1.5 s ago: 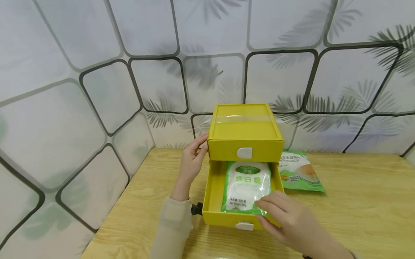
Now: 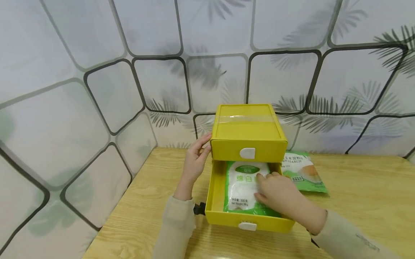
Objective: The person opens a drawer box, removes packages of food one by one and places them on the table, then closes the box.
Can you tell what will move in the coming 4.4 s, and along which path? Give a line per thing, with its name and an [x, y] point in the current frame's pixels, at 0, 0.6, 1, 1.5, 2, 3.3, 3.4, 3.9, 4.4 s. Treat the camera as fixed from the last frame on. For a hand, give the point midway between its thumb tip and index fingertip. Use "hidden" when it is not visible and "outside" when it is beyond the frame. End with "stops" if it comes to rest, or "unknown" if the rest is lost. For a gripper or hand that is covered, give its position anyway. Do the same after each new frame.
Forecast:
white and green sugar bag: [248, 188] [244, 188] [242, 187] [238, 187] stops
right hand: [257, 189] [257, 187] [257, 190] [254, 191] [252, 188] [246, 183] [246, 183] [249, 181] [250, 174]

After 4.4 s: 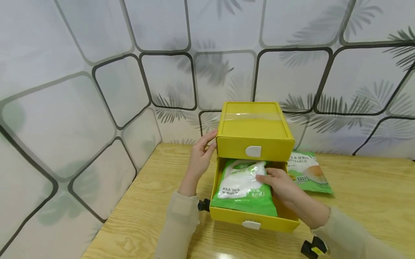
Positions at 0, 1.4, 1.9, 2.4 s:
white and green sugar bag: [244, 188] [273, 196] [303, 196] [335, 196]
right hand: [255, 173] [284, 181] unknown

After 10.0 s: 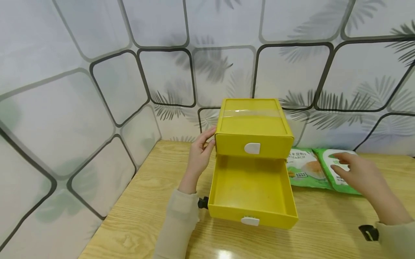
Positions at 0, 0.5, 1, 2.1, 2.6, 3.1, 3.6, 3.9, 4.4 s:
yellow drawer with white tab handle: [251, 194] [251, 194] [251, 194] [251, 194] [252, 195] [251, 190] [251, 185] [251, 183] [251, 179]
right hand: [329, 162] [311, 153] [294, 173] [260, 235] [257, 232] [253, 218] [255, 205] [254, 201] [252, 192]

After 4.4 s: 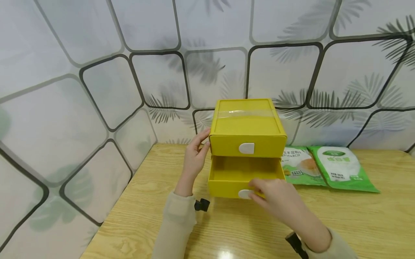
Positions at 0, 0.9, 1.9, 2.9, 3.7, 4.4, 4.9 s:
yellow drawer with white tab handle: [246, 179] [246, 175] [245, 170] [246, 166] stops
right hand: [248, 192] [248, 178] [248, 170] [250, 171] [247, 184] [247, 190] [247, 193]

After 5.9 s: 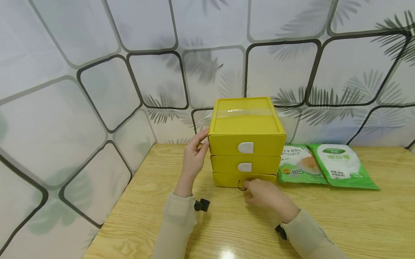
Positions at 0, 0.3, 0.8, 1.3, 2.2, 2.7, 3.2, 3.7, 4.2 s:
yellow drawer with black loop handle: [244, 181] [244, 181] [244, 181] [244, 183] [246, 190] [246, 193] [247, 196] [246, 199] [246, 202]
right hand: [245, 196] [244, 194] [243, 193] [243, 196] [246, 212] [246, 220] [246, 226] [246, 234] [247, 240]

